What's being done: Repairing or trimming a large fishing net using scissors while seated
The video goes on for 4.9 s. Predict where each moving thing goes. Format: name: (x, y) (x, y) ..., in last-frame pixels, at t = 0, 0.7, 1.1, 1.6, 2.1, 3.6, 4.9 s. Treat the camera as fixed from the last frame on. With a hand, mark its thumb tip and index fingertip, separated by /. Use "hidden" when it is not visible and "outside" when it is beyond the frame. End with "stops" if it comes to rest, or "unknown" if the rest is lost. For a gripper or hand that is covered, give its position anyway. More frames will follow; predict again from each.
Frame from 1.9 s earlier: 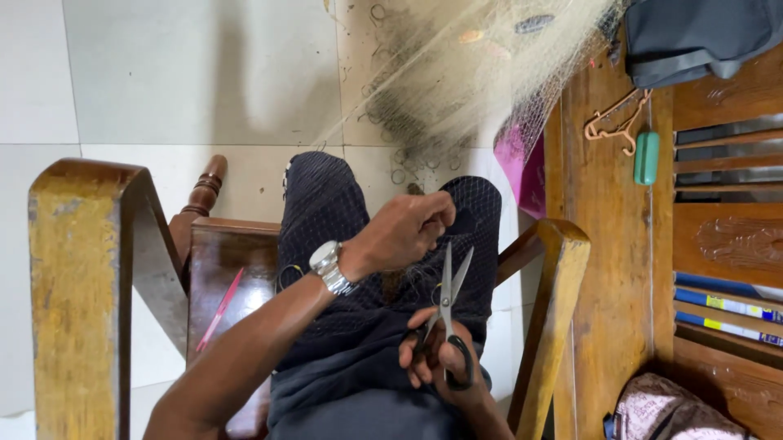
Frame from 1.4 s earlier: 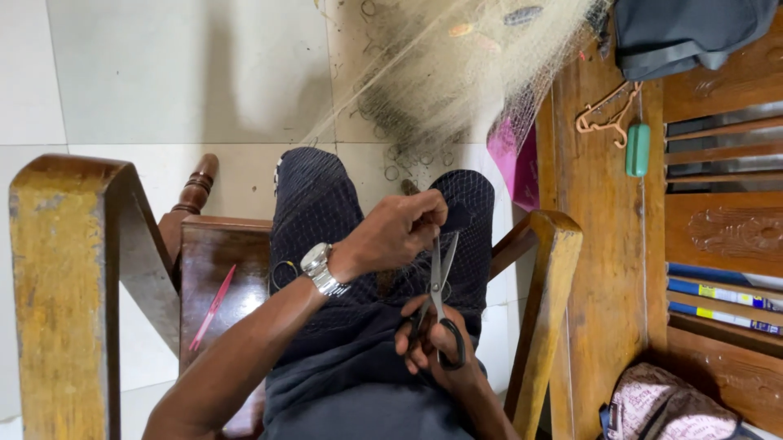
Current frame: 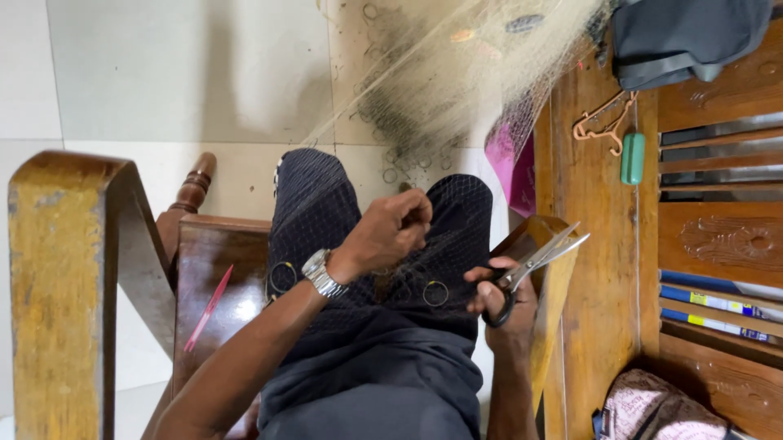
black-handled scissors: (522, 270) (459, 325) (477, 328) (492, 350) (495, 349) (497, 355) (497, 348)
left hand: (424, 224)/(426, 223) (428, 226)/(432, 219) (305, 219)/(302, 220) (378, 281)/(381, 274) (406, 284)/(416, 275) (457, 197)/(454, 201) (487, 165)/(497, 164)
right hand: (483, 286)/(495, 263) (436, 349)/(448, 312) (453, 357)/(460, 324) (472, 383)/(476, 356) (469, 377)/(480, 347) (474, 385)/(483, 355) (471, 368)/(486, 344)

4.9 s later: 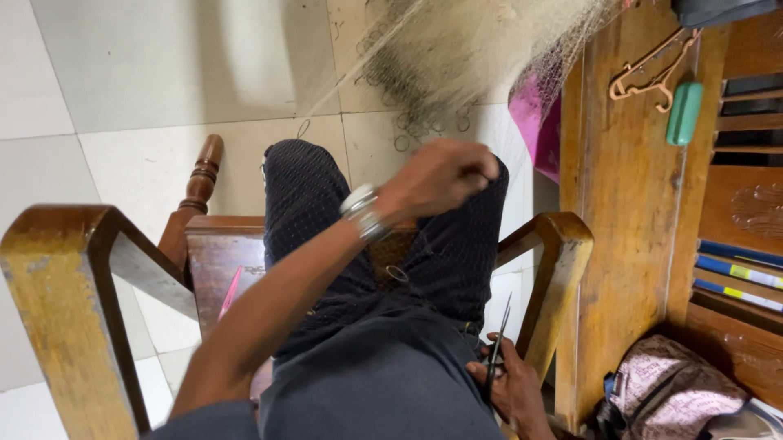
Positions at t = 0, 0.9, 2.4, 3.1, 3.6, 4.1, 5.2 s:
black-handled scissors: (498, 343) (549, 303) (585, 317) (579, 289) (590, 322) (585, 315) (579, 302)
large pale fishing net: (471, 55) (473, 58) (495, 36) (520, 43) stops
left hand: (480, 178)/(491, 181) (378, 323)/(383, 300) (401, 323)/(405, 316) outside unknown
right hand: (470, 364)/(488, 337) (510, 336)/(527, 285) (538, 327)/(553, 302) (528, 298)/(550, 274) (546, 336)/(572, 311) (539, 328)/(564, 305) (526, 314)/(548, 288)

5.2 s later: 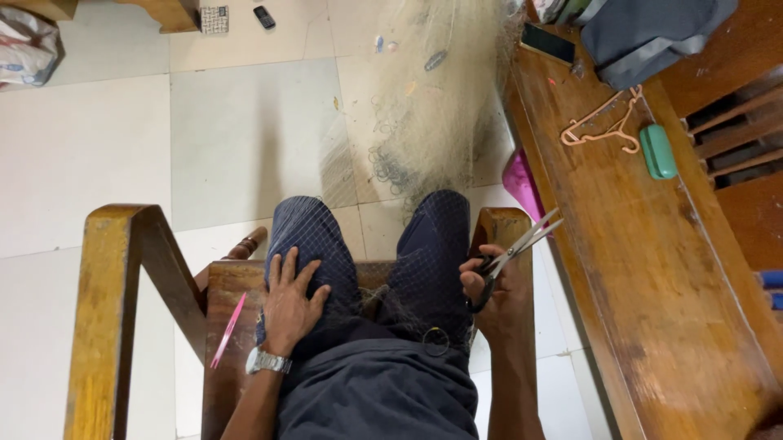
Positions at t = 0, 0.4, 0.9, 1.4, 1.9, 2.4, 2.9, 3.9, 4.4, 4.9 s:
black-handled scissors: (508, 255) (506, 253) (510, 256) (508, 255) (508, 255) (510, 260) (505, 252) (393, 249) (396, 235) (393, 229)
large pale fishing net: (434, 98) (434, 98) (426, 107) (412, 112) (409, 110) (413, 112) (410, 109) (399, 108) (401, 102) (395, 101)
left hand: (327, 289)/(317, 264) (338, 259)/(333, 241) (403, 220)/(394, 218) (409, 262)/(406, 251) (385, 235)/(382, 226) (391, 211)/(384, 210) (378, 211)/(380, 214) (372, 221)/(374, 226) stops
right hand: (458, 272)/(479, 250) (458, 272)/(477, 249) (459, 274)/(478, 252) (456, 272)/(476, 251) (457, 276)/(476, 255) (462, 278)/(482, 254) (456, 272)/(476, 251) (386, 287)/(400, 269) (401, 270)/(402, 234) (403, 259)/(394, 223)

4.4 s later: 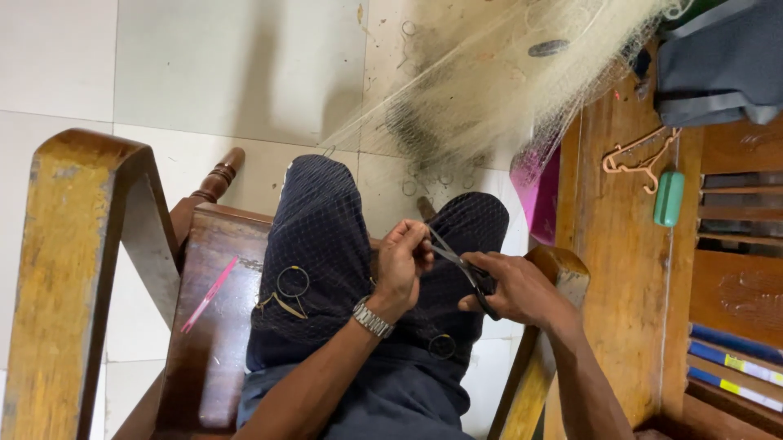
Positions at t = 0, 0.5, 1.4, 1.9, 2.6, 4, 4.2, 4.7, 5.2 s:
black-handled scissors: (458, 260) (453, 249) (499, 260) (486, 271) (429, 256) (426, 255) (428, 260) (431, 257) (430, 249)
large pale fishing net: (502, 93) (499, 91) (493, 89) (480, 92) (445, 100) (444, 109) (452, 109) (465, 113) (460, 110)
left hand: (423, 227)/(425, 235) (427, 234)/(427, 240) (443, 219)/(444, 223) (443, 266)/(442, 269) (307, 210)/(303, 213) stops
right hand: (460, 308)/(460, 257) (458, 289)/(453, 241) (464, 290)/(471, 263) (458, 304)/(460, 279) (416, 285)/(414, 279) (411, 275)/(414, 274) (413, 281)/(415, 282) (416, 280)/(420, 282) (414, 265)/(420, 271)

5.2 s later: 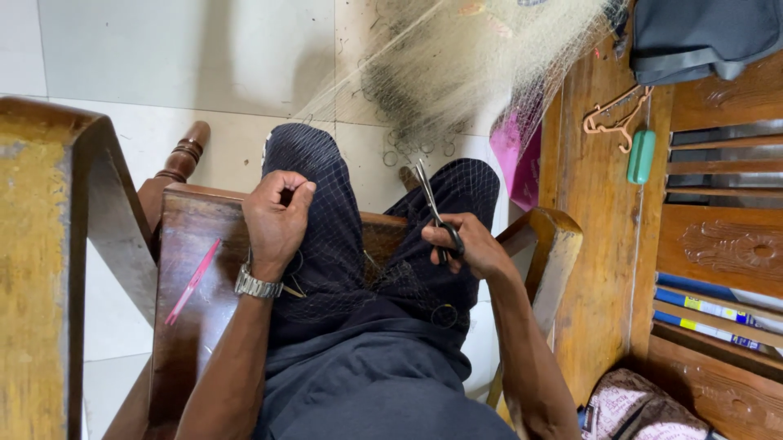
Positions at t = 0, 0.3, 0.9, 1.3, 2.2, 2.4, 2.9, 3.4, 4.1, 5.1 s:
black-handled scissors: (436, 214) (435, 216) (465, 255) (483, 231) (440, 166) (450, 176) (462, 189) (453, 183) (467, 194) (462, 195)
large pale fishing net: (475, 61) (478, 60) (487, 77) (472, 83) (465, 74) (463, 75) (469, 73) (467, 72) (466, 83) (468, 76)
left hand: (310, 181)/(305, 187) (310, 181)/(305, 186) (372, 221)/(380, 215) (391, 276)/(394, 261) (392, 298)/(391, 288) (389, 309)/(386, 300) (396, 286)/(397, 277) (374, 240)/(376, 237) (379, 226)/(380, 224) (406, 215)/(412, 211)
right hand: (421, 232)/(425, 237) (419, 238)/(423, 241) (442, 290)/(437, 264) (439, 253)/(461, 221) (393, 185)/(419, 161) (403, 186)/(431, 165) (418, 199)/(443, 180) (405, 201)/(429, 183) (420, 215)/(440, 196) (412, 215)/(433, 196)

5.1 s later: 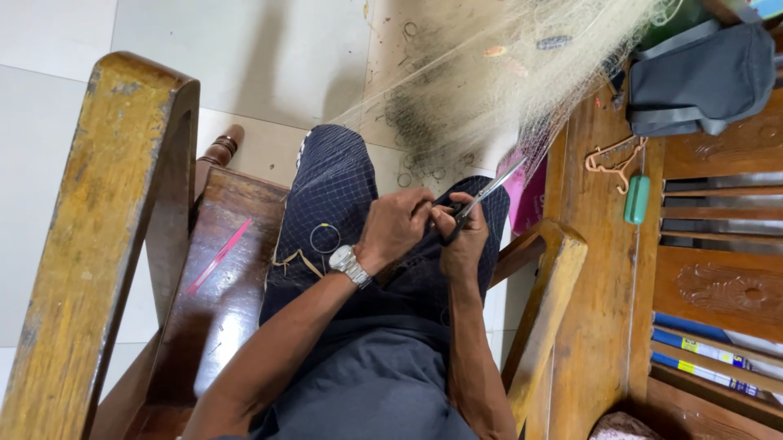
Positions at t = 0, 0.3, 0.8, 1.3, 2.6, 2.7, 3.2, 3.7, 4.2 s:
black-handled scissors: (480, 196) (480, 197) (476, 202) (479, 218) (444, 239) (444, 239) (446, 236) (480, 249) (459, 256)
large pale fishing net: (495, 88) (498, 89) (498, 91) (496, 77) (495, 71) (495, 71) (496, 69) (492, 72) (483, 76)
right hand: (433, 210)/(453, 196) (433, 212)/(454, 197) (430, 222)/(447, 206) (433, 240)/(451, 223) (434, 279)/(428, 251) (432, 276)/(427, 249) (428, 276)/(430, 252) (448, 275)/(457, 256) (431, 288)/(434, 269)

